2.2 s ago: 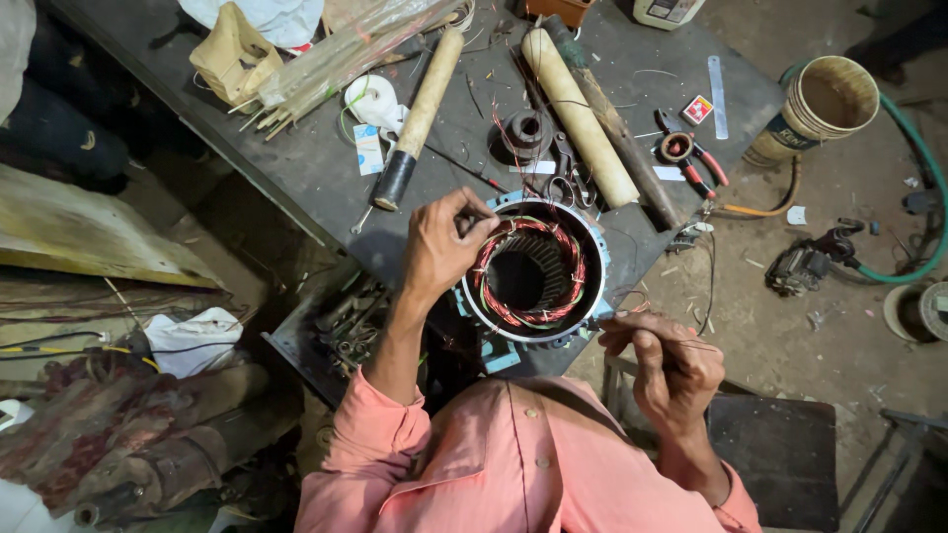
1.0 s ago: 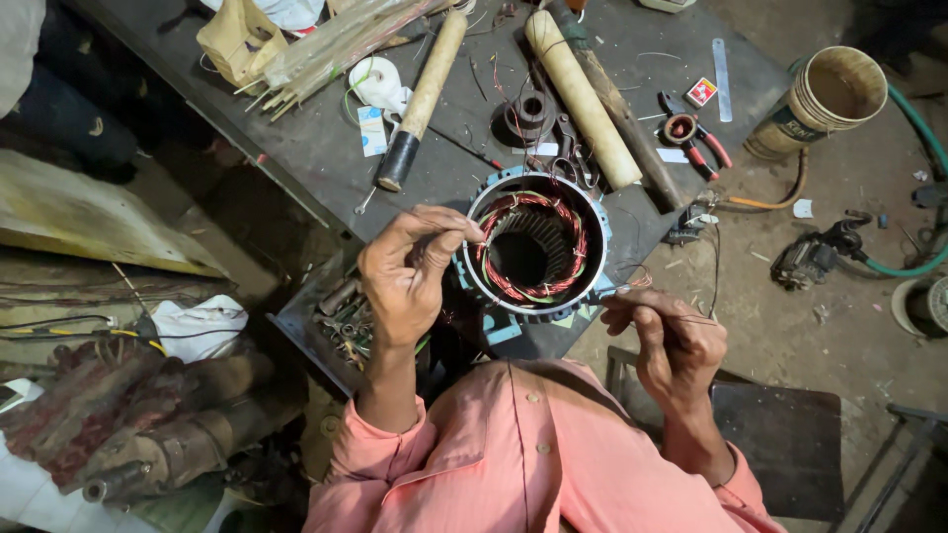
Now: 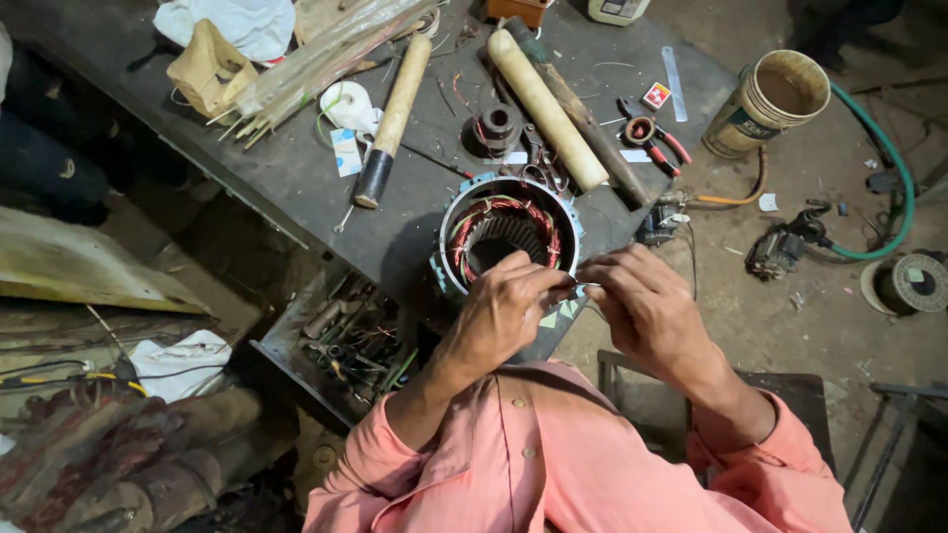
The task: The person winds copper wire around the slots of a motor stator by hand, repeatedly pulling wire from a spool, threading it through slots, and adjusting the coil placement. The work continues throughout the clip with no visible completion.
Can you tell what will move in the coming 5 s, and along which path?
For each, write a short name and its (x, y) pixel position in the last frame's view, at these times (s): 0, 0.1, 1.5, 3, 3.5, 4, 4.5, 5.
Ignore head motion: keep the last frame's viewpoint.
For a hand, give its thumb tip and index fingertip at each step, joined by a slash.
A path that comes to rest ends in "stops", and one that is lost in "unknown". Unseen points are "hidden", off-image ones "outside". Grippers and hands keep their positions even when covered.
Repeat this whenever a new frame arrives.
thin copper lead wire: (581, 284) (577, 283) (595, 286) (623, 271) hidden hidden hidden (571, 312)
left hand: (543, 295)/(563, 282) (544, 295)/(563, 282) (559, 290)/(566, 288) (476, 242)/(477, 219) (462, 197)/(461, 186) (452, 221)/(448, 214) (490, 299)/(480, 277) (542, 300)/(556, 291)
right hand: (590, 287)/(586, 277) (586, 287)/(586, 282) (606, 300)/(609, 282) (661, 263)/(641, 246) (627, 238)/(608, 220) (631, 188)/(602, 182) (637, 151)/(609, 150) (582, 327)/(587, 316)

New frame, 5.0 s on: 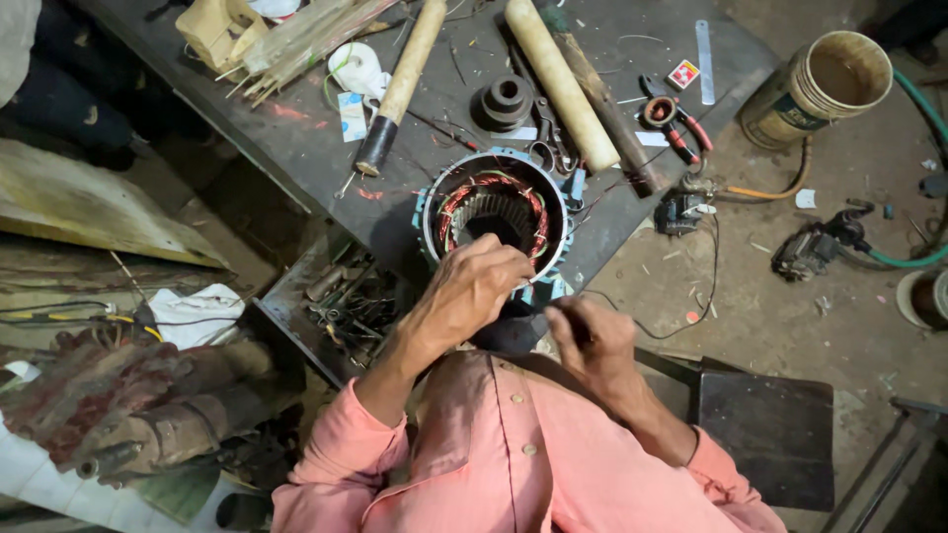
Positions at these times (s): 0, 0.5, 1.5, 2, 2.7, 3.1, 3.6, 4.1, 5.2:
thin copper lead wire: (542, 293) (532, 284) (582, 299) (586, 303) (588, 309) (579, 308) (585, 314) (584, 318) (594, 314)
left hand: (513, 279)/(527, 271) (518, 290)/(527, 272) (546, 295)/(555, 285) (546, 303)/(563, 295) (551, 311)/(563, 300) (541, 313)/(562, 298) (550, 315)/(564, 302) (557, 313)/(565, 302) (545, 308)/(562, 293)
right hand: (553, 309)/(561, 298) (545, 318)/(555, 319) (607, 316)/(600, 311) (611, 316)/(612, 306) (621, 310)/(624, 322) (625, 316)/(617, 326) (625, 325)/(620, 332) (605, 337)/(613, 328) (630, 347)/(634, 352)

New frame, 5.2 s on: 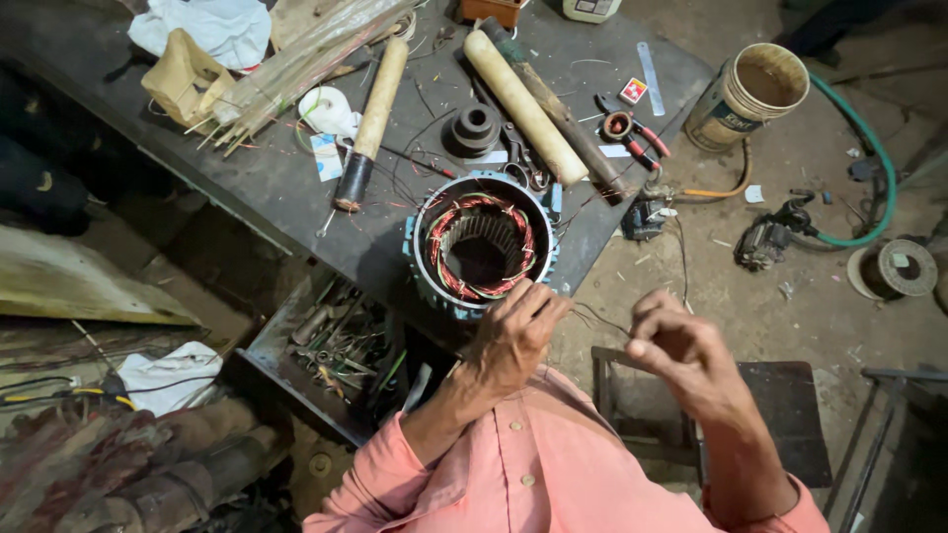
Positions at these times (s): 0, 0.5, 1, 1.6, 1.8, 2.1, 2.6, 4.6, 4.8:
thin copper lead wire: (598, 317) (590, 305) (597, 307) (591, 307) (602, 324) (598, 318) (591, 258) (627, 307) (621, 288)
left hand: (550, 317)/(565, 300) (553, 311)/(563, 301) (553, 313)/(567, 295) (555, 309)/(567, 296) (553, 307)/(566, 297) (553, 300)/(561, 294) (556, 255)/(541, 246) (533, 300)/(525, 282) (536, 298)/(535, 279)
right hand: (637, 344)/(641, 349) (666, 324)/(650, 312) (650, 306)/(644, 305) (666, 317)/(655, 324) (667, 326)/(657, 342) (869, 375)/(842, 392) (624, 288)/(613, 284) outside (708, 246)/(701, 250)

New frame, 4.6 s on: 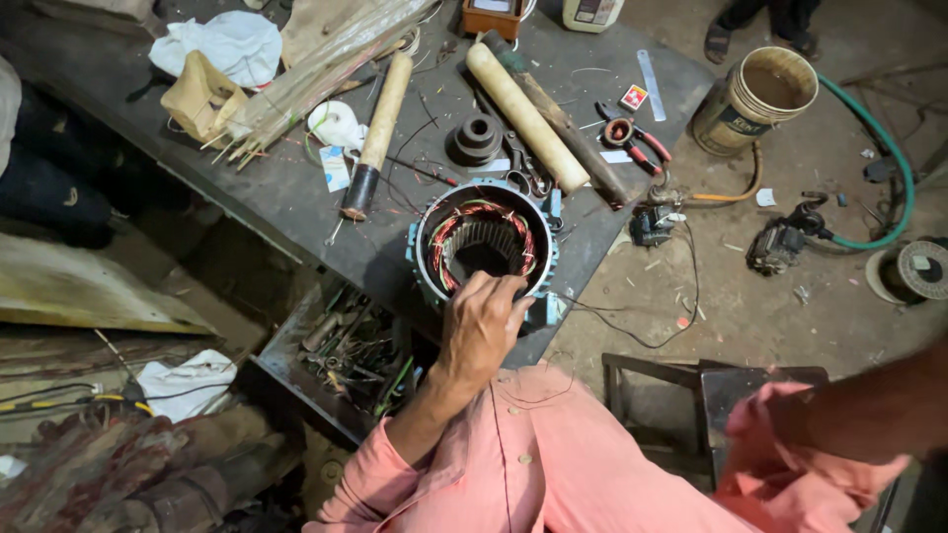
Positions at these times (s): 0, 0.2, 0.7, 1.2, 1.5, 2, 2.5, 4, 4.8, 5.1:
blue motor stator with copper windings: (483, 249) (482, 247) (481, 247) (481, 247) (481, 247) (483, 250) (489, 244) (501, 233) (499, 252) (507, 242)
thin copper lead wire: (622, 306) (618, 289) (558, 299) (558, 264) (586, 266) (605, 305) (551, 281) (617, 238) (581, 260) (573, 227)
left hand: (532, 301)/(524, 284) (535, 300)/(533, 281) (561, 308)/(553, 274) (531, 324)/(523, 288) (554, 317)/(550, 275) (537, 284)/(542, 264) (510, 279)/(513, 268) (553, 283)/(522, 271) (532, 295)/(520, 296) (540, 284)/(524, 282)
right hand: outside/(945, 233) (703, 247)/(697, 251) (537, 306)/(524, 272) (599, 233)/(583, 229) (641, 218)/(619, 219) outside/(928, 233) (586, 292)/(578, 263) (570, 229)/(565, 203) (623, 241)/(611, 240) (586, 197)/(576, 195)

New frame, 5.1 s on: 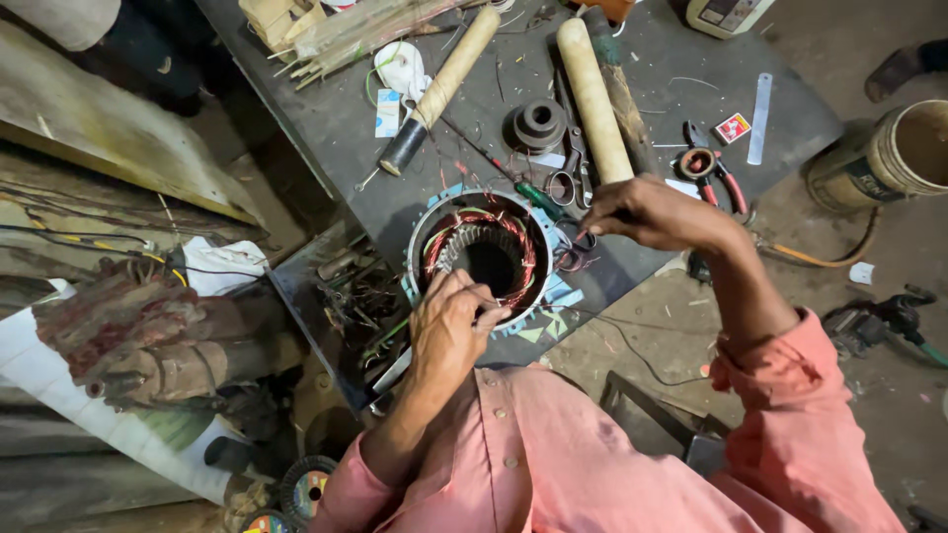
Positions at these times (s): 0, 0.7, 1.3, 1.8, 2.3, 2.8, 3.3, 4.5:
thin copper lead wire: (563, 264) (554, 256) (578, 317) (586, 324) hidden hidden hidden hidden
left hand: (505, 311)/(489, 303) (512, 298)/(501, 294) (513, 298)/(500, 297) (513, 303)/(494, 308) (520, 302)/(508, 299) (525, 293)/(511, 295) (513, 304)/(497, 303) (476, 311)/(480, 302)
right hand: (591, 235)/(583, 229) (558, 208)/(552, 219) (544, 221)/(541, 230) (546, 221)/(547, 232) (549, 226)/(548, 231) (548, 220)/(543, 223) (551, 232)/(545, 235) (553, 234)/(544, 232)

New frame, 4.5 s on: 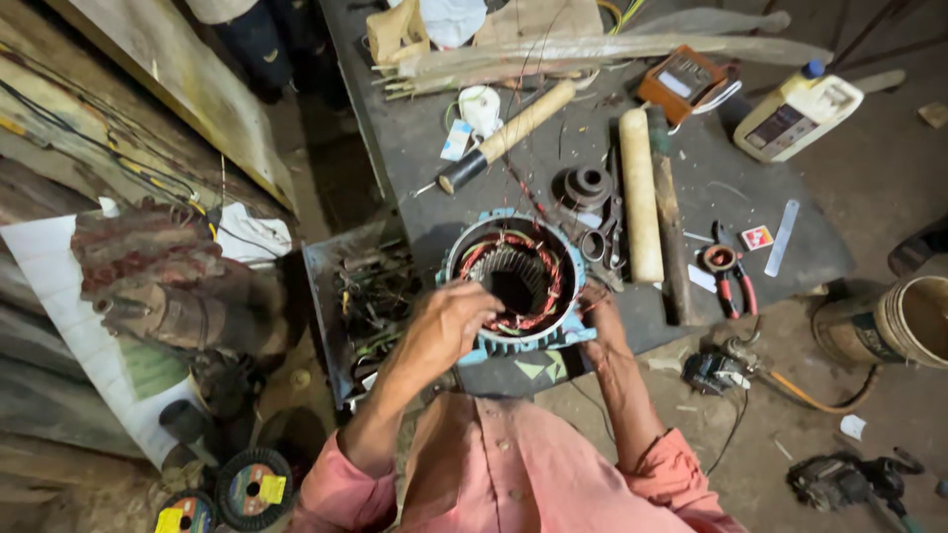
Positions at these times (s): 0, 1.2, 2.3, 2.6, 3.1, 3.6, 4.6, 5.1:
blue motor stator with copper windings: (511, 281) (510, 287) (481, 275) stops
thin copper lead wire: hidden (620, 366) (563, 348) (549, 343) (437, 293) (409, 265) (450, 269) (465, 270)
left hand: (491, 314)/(498, 307) (476, 320)/(482, 309) (450, 285)/(459, 278) (453, 293)/(462, 289) (433, 273)/(445, 272) (369, 221)/(381, 219) (434, 257)/(450, 242) (451, 267)/(460, 249)
right hand: (573, 277)/(565, 273) (567, 281)/(564, 273) (689, 335)/(731, 317) (588, 476)/(578, 480) (428, 313)/(434, 295) (438, 311)/(438, 293) (437, 289)/(444, 277) (447, 290)/(452, 275)

